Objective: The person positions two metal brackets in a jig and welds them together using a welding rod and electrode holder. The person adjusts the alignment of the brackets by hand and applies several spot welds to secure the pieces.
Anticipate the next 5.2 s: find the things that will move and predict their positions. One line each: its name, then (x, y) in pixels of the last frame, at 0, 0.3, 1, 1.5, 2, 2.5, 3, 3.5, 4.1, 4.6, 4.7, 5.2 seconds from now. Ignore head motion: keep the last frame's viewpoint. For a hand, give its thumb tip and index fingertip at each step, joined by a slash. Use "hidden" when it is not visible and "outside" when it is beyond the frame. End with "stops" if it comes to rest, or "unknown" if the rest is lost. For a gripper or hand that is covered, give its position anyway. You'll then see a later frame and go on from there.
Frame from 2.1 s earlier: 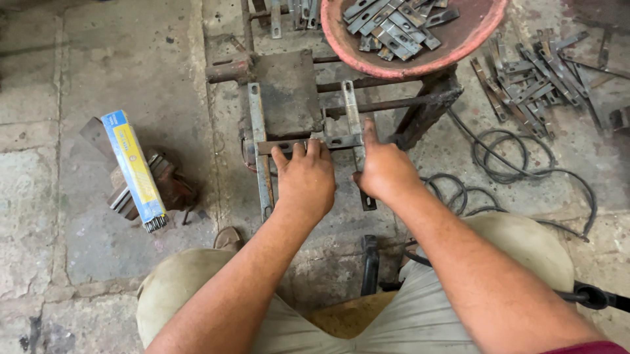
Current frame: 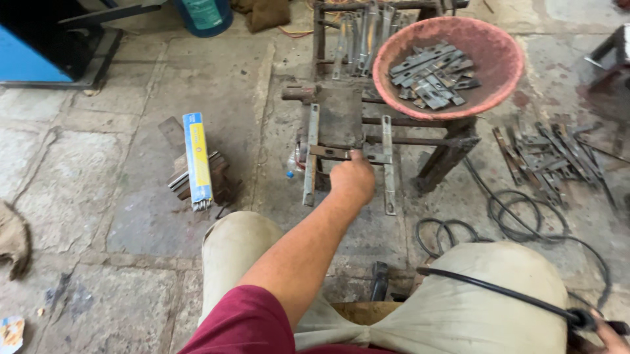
black electrode holder: (600, 325) (610, 228) (414, 185) (407, 188) (409, 186) (410, 182) (405, 186) (406, 189) (423, 178) (400, 141) (356, 142) (309, 170)
left hand: (364, 166)/(352, 155) (359, 175)/(357, 161) (357, 182)/(357, 164) (356, 185)/(357, 165) (357, 186)/(359, 166) (357, 184)/(355, 161) (358, 177)/(356, 165) (358, 188)/(355, 163) (361, 174)/(358, 157) (359, 185)/(356, 155) (364, 187)/(360, 158) (371, 187)/(365, 165)
right hand: (613, 295)/(629, 293) (594, 220)/(601, 213) (405, 197)/(422, 184) (399, 198)/(415, 185) (402, 197)/(407, 181) (404, 201)/(402, 199) (401, 197)/(404, 190) (399, 198)/(408, 184) (415, 182)/(421, 176) (410, 154)/(410, 126) (363, 169)/(364, 143) (305, 190)/(299, 165)

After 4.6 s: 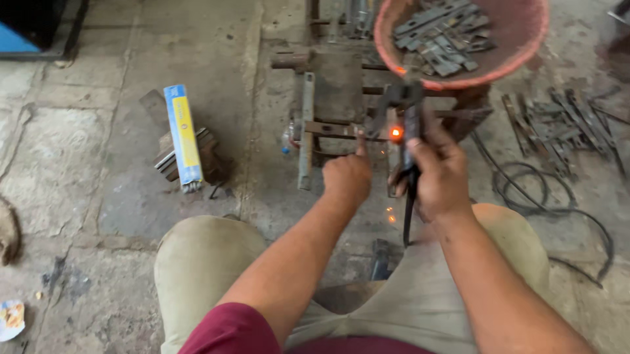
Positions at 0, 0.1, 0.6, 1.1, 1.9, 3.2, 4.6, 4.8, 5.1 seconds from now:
black electrode holder: (408, 123) (354, 123) (294, 152) (297, 150) (300, 152) (366, 98) (461, 189) (484, 201) (479, 206)
left hand: (357, 169)/(354, 134) (362, 170)/(358, 137) (371, 170)/(364, 145) (374, 171)/(369, 152) (377, 169)/(374, 160) (361, 170)/(358, 158) (187, 200)/(184, 205) (193, 192)/(192, 199) (194, 194)/(187, 198)
right hand: (420, 141)/(421, 106) (365, 158)/(366, 126) (297, 179)/(290, 151) (298, 174)/(293, 148) (301, 172)/(295, 148) (372, 118)/(368, 98) (444, 211)/(469, 189) (467, 222)/(483, 211) (459, 223)/(466, 217)

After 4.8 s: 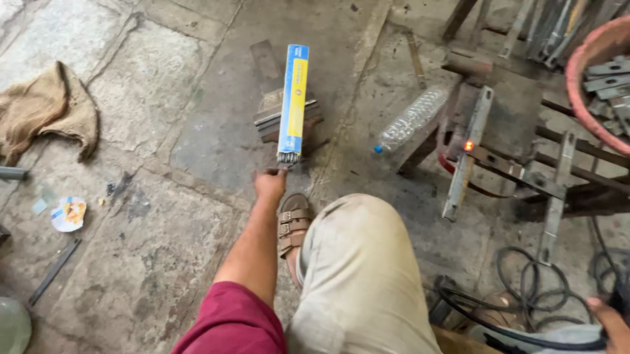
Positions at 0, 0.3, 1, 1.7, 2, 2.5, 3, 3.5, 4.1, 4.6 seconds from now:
black electrode holder: (622, 300) (608, 302) (599, 280) outside outside outside outside outside outside outside
welding rod: hidden hidden hidden hidden (613, 250) outside (580, 290) (589, 251) outside outside
left hand: (286, 168)/(280, 173) (288, 170)/(279, 172) (247, 266)/(243, 265) (564, 223)/(552, 219) (541, 267)/(540, 254) (599, 299)/(601, 288) (589, 300)/(589, 292) (576, 270)/(579, 253) outside (555, 256)/(525, 230)
right hand: (591, 314)/(612, 309) (574, 309)/(583, 306) (570, 294)/(596, 278) (625, 293)/outside outside outside outside outside outside outside

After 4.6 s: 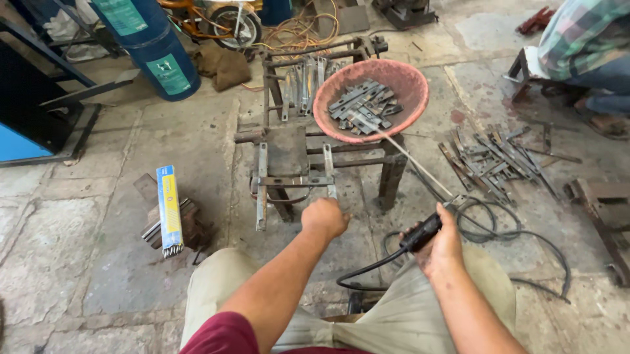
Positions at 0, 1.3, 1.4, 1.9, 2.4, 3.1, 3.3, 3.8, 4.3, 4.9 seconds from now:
black electrode holder: (429, 228) (359, 200) (356, 207) (357, 210) (359, 210) (359, 208) (369, 206) (343, 217) (366, 205) (366, 205)
welding rod: (404, 152) (310, 163) (310, 164) (312, 167) (314, 164) (317, 170) (326, 165) (311, 185) (328, 169) (326, 170)
slotted flat metal bracket: (331, 180) (288, 174) stops
slotted flat metal bracket: (262, 185) (241, 138) (244, 137) (249, 136) (248, 136) (258, 132) (255, 128) (249, 131) stops
left hand: (350, 217)/(332, 210) (243, 160)/(254, 170) (245, 161)/(254, 174) (249, 160)/(258, 165) (250, 158)/(259, 167) (258, 153)/(262, 166) (253, 154)/(257, 159) (251, 158)/(253, 164) stops
right hand: (442, 206)/(428, 218) (333, 227)/(372, 176) (332, 234)/(368, 183) (333, 237)/(366, 188) (335, 235)/(367, 186) (338, 236)/(369, 184) (344, 231)/(377, 188) (333, 250)/(349, 196) (343, 231)/(372, 186) (344, 232)/(370, 187)

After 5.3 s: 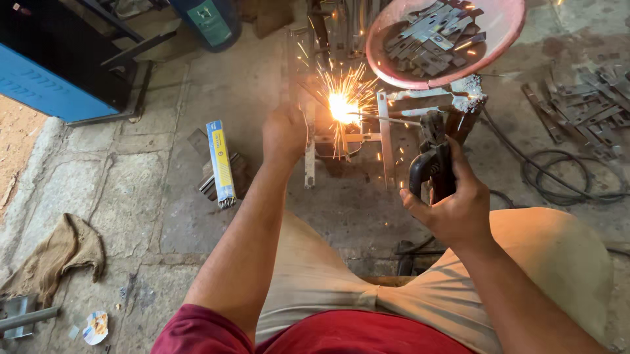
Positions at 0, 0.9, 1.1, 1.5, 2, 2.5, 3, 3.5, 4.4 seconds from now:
black electrode holder: (434, 160) (471, 157) (432, 157) (383, 171) (376, 173) (373, 173) (370, 175) (373, 176) outside
welding rod: (386, 119) (424, 95) (374, 111) (329, 129) (326, 132) (324, 136) (323, 137) (324, 138) outside
slotted flat metal bracket: (293, 81) (272, 131) (271, 143) (275, 142) (278, 144) (277, 142) (277, 138) (277, 140) (272, 130)
left hand: (296, 107)/(298, 115) (281, 169)/(278, 177) (284, 175)/(286, 177) (289, 181)/(291, 183) (289, 182)/(287, 178) (287, 180)/(287, 176) (282, 177)/(285, 174) (283, 177)/(283, 174) (270, 167)/(273, 163)
right hand: (404, 191)/(442, 138) (448, 162)/(466, 147) (407, 177)/(428, 154) (360, 195)/(384, 153) (355, 198)/(372, 160) (351, 201)/(370, 163) (350, 206)/(375, 158) (352, 206)/(372, 159) outside

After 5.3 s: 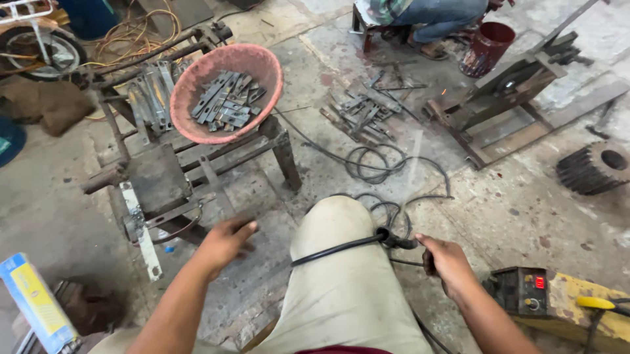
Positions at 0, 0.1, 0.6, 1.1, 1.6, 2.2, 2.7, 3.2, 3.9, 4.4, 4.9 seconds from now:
black electrode holder: (399, 241) (379, 236) (379, 236) hidden hidden hidden hidden hidden hidden hidden hidden
welding rod: (414, 167) (376, 170) (376, 170) (376, 170) hidden hidden hidden hidden hidden hidden hidden
pair of long metal strips: hidden hidden hidden hidden (103, 111) (123, 106) (125, 105) (129, 108) (123, 111) (121, 142) (158, 243)
left hand: (252, 226)/(253, 222) (225, 242)/(228, 239) (196, 269)/(201, 261) (197, 254)/(203, 244) (129, 137)/(136, 142) (145, 131)/(129, 138) (135, 138)/(123, 139) (139, 140)/(127, 141) (125, 142)/(128, 143) (135, 182)/(139, 183) (176, 283)/(180, 269)
right hand: (419, 235)/(420, 250) (414, 222)/(421, 240) (370, 197)/(379, 211) (225, 140)/(231, 146) (191, 168)/(194, 170) (213, 169)/(216, 171) (212, 170)/(214, 171) (210, 170)/(212, 172) (204, 171)/(206, 173) (189, 175)/(191, 170) (176, 249)/(185, 214)

